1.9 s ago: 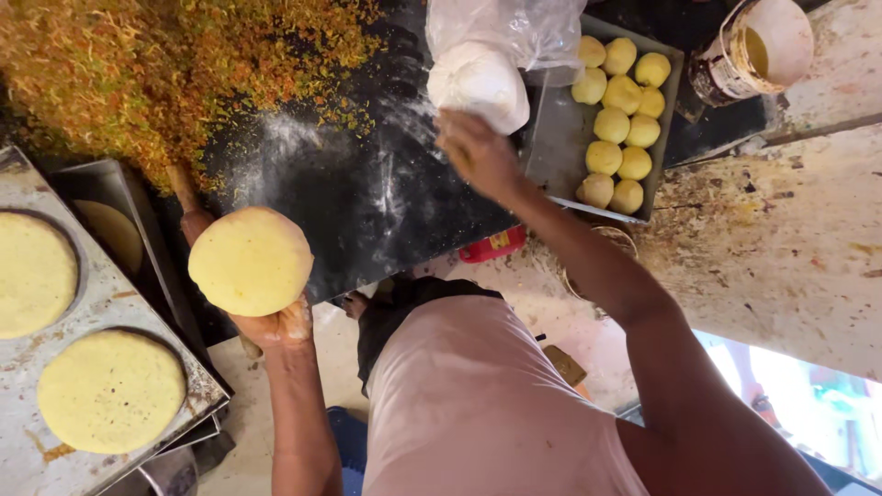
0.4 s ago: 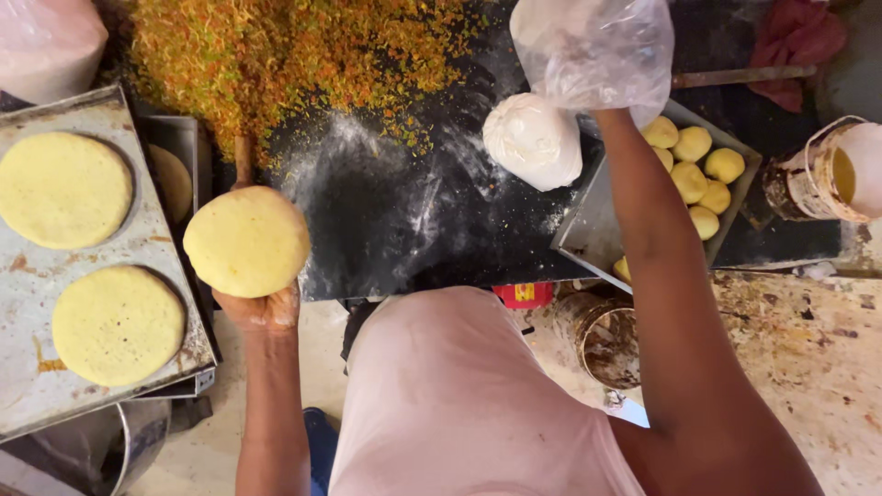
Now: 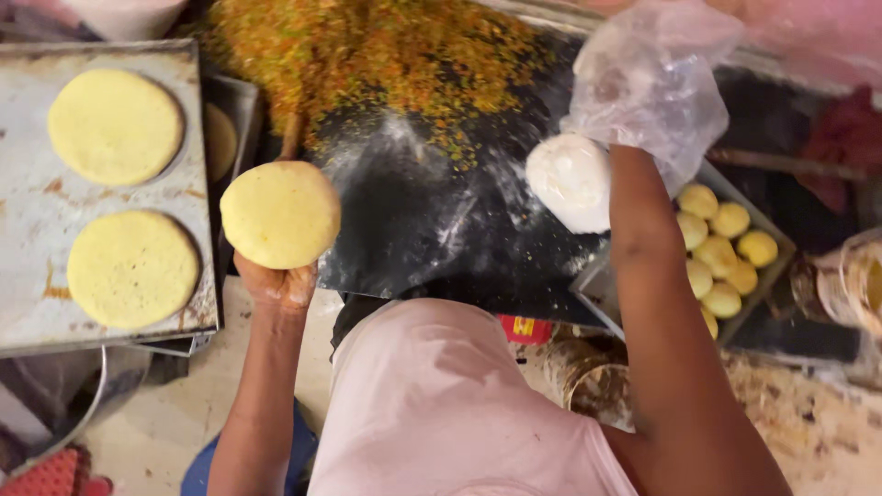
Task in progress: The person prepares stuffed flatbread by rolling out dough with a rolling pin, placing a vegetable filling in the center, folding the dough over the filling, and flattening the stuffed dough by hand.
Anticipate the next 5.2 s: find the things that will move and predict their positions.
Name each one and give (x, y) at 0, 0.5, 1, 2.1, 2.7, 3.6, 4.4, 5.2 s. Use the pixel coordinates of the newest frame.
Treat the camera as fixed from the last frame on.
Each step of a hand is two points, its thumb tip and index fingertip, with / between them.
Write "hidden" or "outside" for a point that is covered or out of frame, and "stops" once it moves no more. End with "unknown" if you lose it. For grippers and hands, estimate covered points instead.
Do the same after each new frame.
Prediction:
thick stuffed dough disc: (280, 214) (243, 230) (203, 208) (368, 222) (369, 212) (371, 218) (362, 210) (361, 213)
left hand: (244, 217)/(266, 190) (206, 240)/(224, 212) (172, 211)/(202, 186) (313, 211)/(339, 203) (309, 231)/(336, 220) (287, 227)/(322, 200) (289, 250)/(320, 228) (291, 235)/(320, 218)
right hand: (616, 86)/(617, 77) (623, 103)/(627, 93) (462, 215)/(466, 201) (352, 181)/(371, 139) (389, 182)/(392, 163) (367, 194)/(374, 162) (339, 171)/(344, 140) (379, 181)/(377, 155)

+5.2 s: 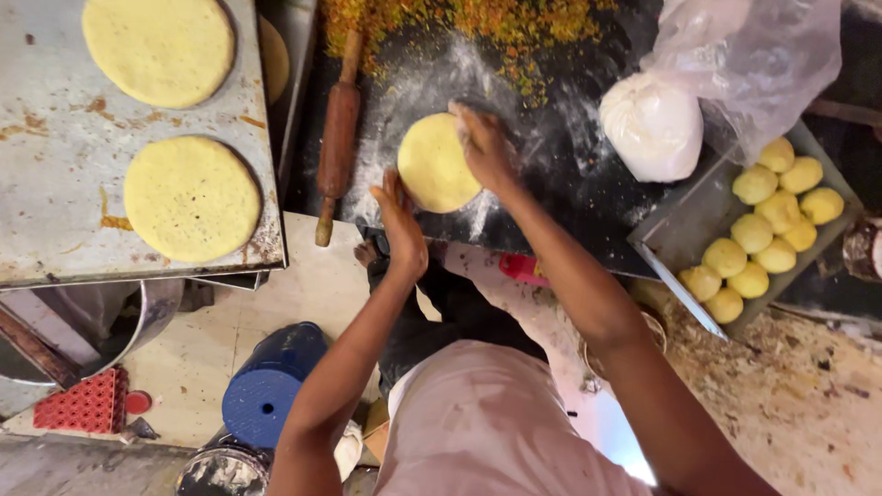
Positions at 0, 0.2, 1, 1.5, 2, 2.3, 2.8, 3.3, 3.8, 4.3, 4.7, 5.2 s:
left hand: (368, 183)/(392, 164) (338, 149)/(380, 130) (363, 173)/(388, 147) (355, 166)/(388, 141) (372, 157)/(407, 152) (353, 161)/(389, 147) (356, 147)/(394, 126) (379, 203)/(395, 174) (353, 140)/(403, 122) (363, 181)/(397, 151) (397, 195)/(395, 164) (436, 226)/(414, 175)
right hand: (465, 127)/(464, 96) (468, 151)/(494, 113) (466, 121)/(467, 87) (421, 104)/(450, 50) (442, 119)/(443, 102) (454, 91)/(476, 34) (468, 135)/(481, 89) (420, 137)/(418, 89) (469, 140)/(494, 90) (406, 145)/(418, 91) (387, 95)/(396, 40) (418, 129)/(429, 82)

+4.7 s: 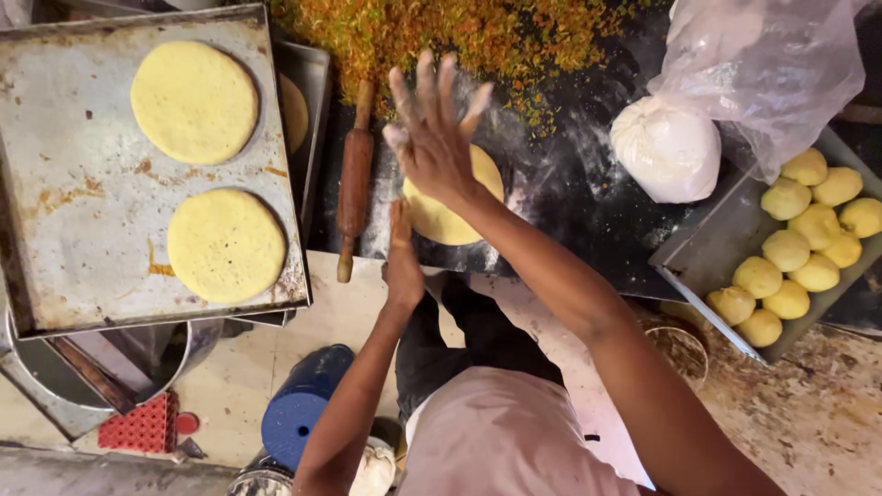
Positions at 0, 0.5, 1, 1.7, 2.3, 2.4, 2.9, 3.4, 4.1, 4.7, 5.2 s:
thick stuffed dough disc: (453, 194) (445, 199) (449, 201) (458, 208) (457, 203) (458, 214) (456, 203) (460, 206) (325, 262) (86, 259) (86, 259)
left hand: (405, 237)/(404, 204) (443, 264)/(422, 215) (351, 184)/(388, 156) (376, 275)/(403, 238) (390, 280)/(408, 245) (388, 281)/(408, 246) (395, 277)/(413, 248) (413, 256)/(383, 246) (311, 302)/(305, 280) (49, 352)/(34, 353) (284, 287)/(260, 251)
right hand: (394, 143)/(400, 94) (425, 172)/(433, 128) (400, 125)/(413, 80) (397, 168)/(396, 127) (425, 201)/(427, 165) (406, 193)/(410, 150) (452, 130)/(464, 85) (472, 194)/(470, 167) (339, 246)/(307, 206) (115, 188)/(85, 164) (455, 228)/(455, 214)

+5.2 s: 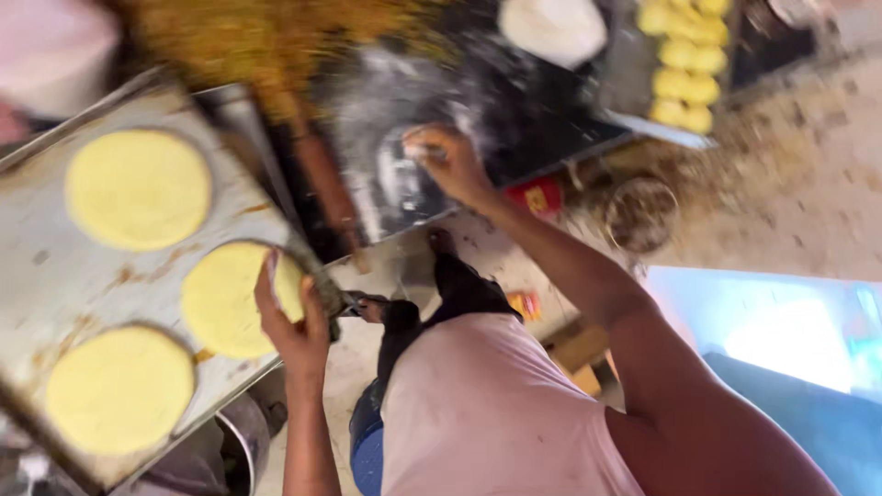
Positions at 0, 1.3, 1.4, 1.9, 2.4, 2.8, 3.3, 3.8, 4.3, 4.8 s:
piece of yellow dough: (655, 18) (436, 123) (433, 124) (399, 149) (393, 164) (377, 140) (379, 146) (393, 148) (405, 138) (390, 152)
wooden rolling pin: (325, 182) (337, 172) (336, 172) (331, 180) (355, 159) (362, 140) (375, 181) (312, 180) (307, 179) (363, 164)
left hand: (307, 285)/(267, 265) (358, 195)/(319, 178) (356, 196)/(316, 179) (348, 200)/(307, 186) (356, 190)/(335, 170) (346, 117)/(308, 102) (380, 197)/(347, 176) (335, 196)/(304, 210) (331, 196)/(303, 211) (367, 192)/(338, 186)
right hand: (412, 155)/(404, 141) (468, 129)/(452, 112) (447, 149)/(428, 122) (401, 171)/(377, 133) (393, 143)/(383, 138) (396, 92)/(388, 77) (421, 139)/(415, 120) (390, 122)/(394, 113) (395, 135)/(394, 121) (417, 108)/(419, 89)

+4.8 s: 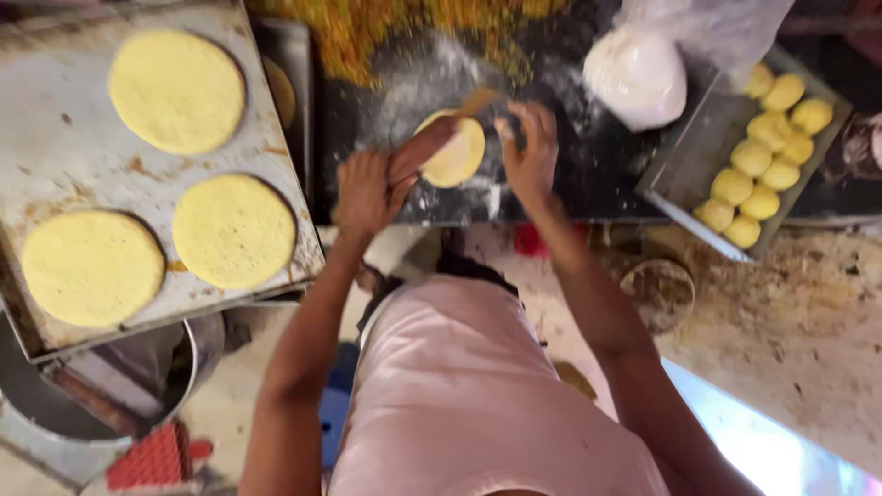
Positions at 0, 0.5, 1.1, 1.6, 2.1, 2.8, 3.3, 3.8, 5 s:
piece of yellow dough: (449, 149) (439, 141) (427, 136) (428, 127) (435, 104) (429, 127) (431, 100) (441, 123) (426, 120)
wooden rolling pin: (419, 149) (439, 98) (425, 229) (431, 189) (439, 53) (430, 237) (438, 134) (451, 63) (419, 144)
left hand: (411, 178)/(386, 160) (427, 85)/(391, 70) (410, 233)/(406, 204) (422, 205)/(404, 180) (422, 76)/(387, 38) (411, 238)/(402, 205) (420, 175)/(397, 148) (425, 61)/(390, 31) (400, 184)/(378, 157)
right hand: (495, 120)/(505, 102) (491, 74)/(491, 62) (423, 107)/(435, 93) (477, 133)/(488, 121) (498, 59)/(500, 55) (433, 99)/(441, 81) (493, 113)/(494, 106) (505, 51)/(507, 47) (472, 166)/(472, 156)

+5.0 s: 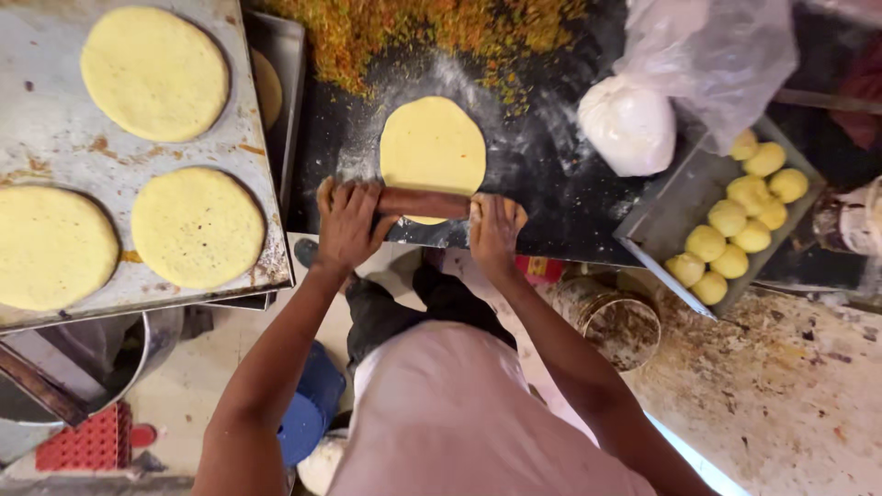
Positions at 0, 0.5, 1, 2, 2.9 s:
piece of yellow dough: (433, 156) (419, 149) (431, 150) (356, 176) (304, 141)
wooden rolling pin: (420, 203) (431, 114) (631, 141) (587, 159) (587, 159)
left hand: (397, 217)/(377, 185) (409, 81)/(382, 54) (415, 123)/(388, 81) (357, 154)/(349, 129) (317, 119)/(321, 79)
right hand: (474, 208)/(476, 197) (490, 90)/(499, 79) (575, 155)/(586, 168) (686, 22)/(687, 3) (490, 180)/(490, 158)

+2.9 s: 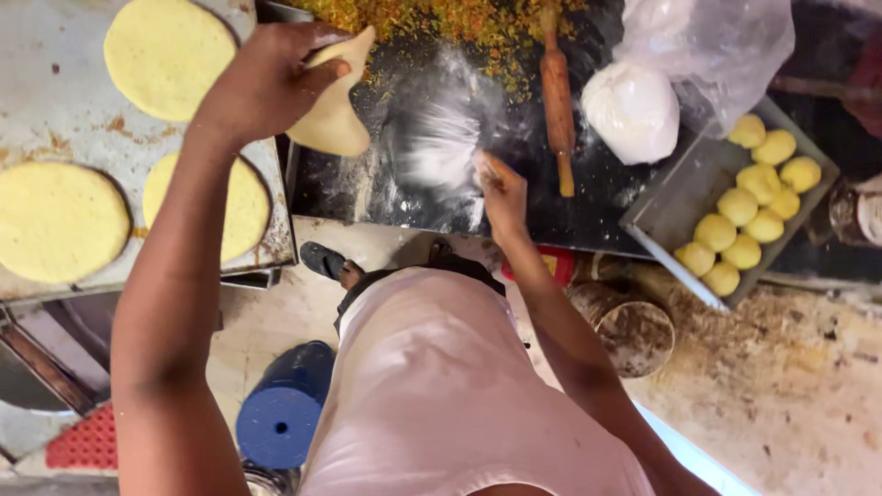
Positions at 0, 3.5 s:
piece of yellow dough: (331, 96) (427, 139)
left hand: (344, 77)/(349, 44) (399, 143)/(388, 112)

